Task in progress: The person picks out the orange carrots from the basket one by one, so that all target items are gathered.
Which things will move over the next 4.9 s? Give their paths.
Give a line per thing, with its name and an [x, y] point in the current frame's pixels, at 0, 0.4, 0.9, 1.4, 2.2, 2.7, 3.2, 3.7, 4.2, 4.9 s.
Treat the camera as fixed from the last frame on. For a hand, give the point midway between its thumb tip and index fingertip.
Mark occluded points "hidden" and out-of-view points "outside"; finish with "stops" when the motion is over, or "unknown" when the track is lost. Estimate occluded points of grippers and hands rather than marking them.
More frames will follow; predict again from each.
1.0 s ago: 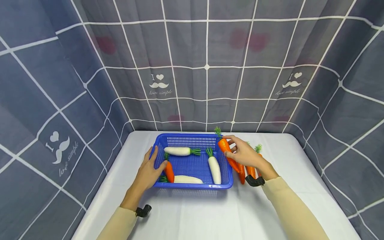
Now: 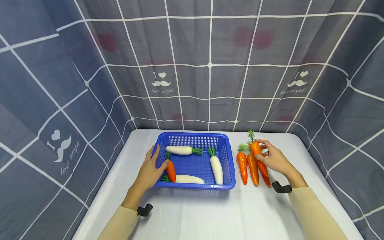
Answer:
orange toy carrot: [259, 157] [269, 159] [274, 164] [274, 167] stops
right hand: [255, 149] [267, 151] [274, 157] [273, 161] [273, 161] [271, 154] [247, 147] [214, 145] [185, 154] [165, 165]

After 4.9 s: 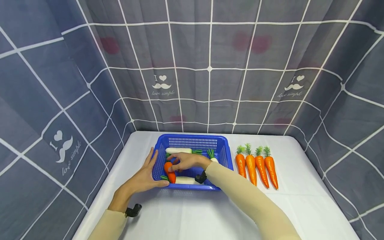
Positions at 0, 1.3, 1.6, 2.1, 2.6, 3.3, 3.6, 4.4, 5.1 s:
orange toy carrot: [170, 172] [176, 169] [179, 167] [185, 165] [195, 163] [210, 161] [219, 160] [238, 159] [255, 162]
right hand: [165, 167] [167, 167] [171, 164] [176, 162] [186, 159] [202, 154] [211, 152] [229, 150] [246, 152]

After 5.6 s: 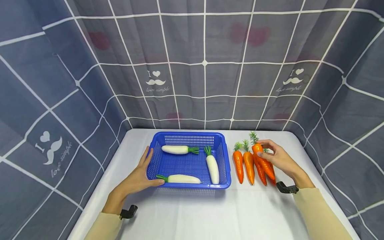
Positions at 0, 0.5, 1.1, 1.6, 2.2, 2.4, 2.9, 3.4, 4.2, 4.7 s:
orange toy carrot: [263, 161] [272, 160] [279, 162] [280, 165] stops
right hand: [257, 149] [268, 149] [278, 152] [280, 154] [280, 157] stops

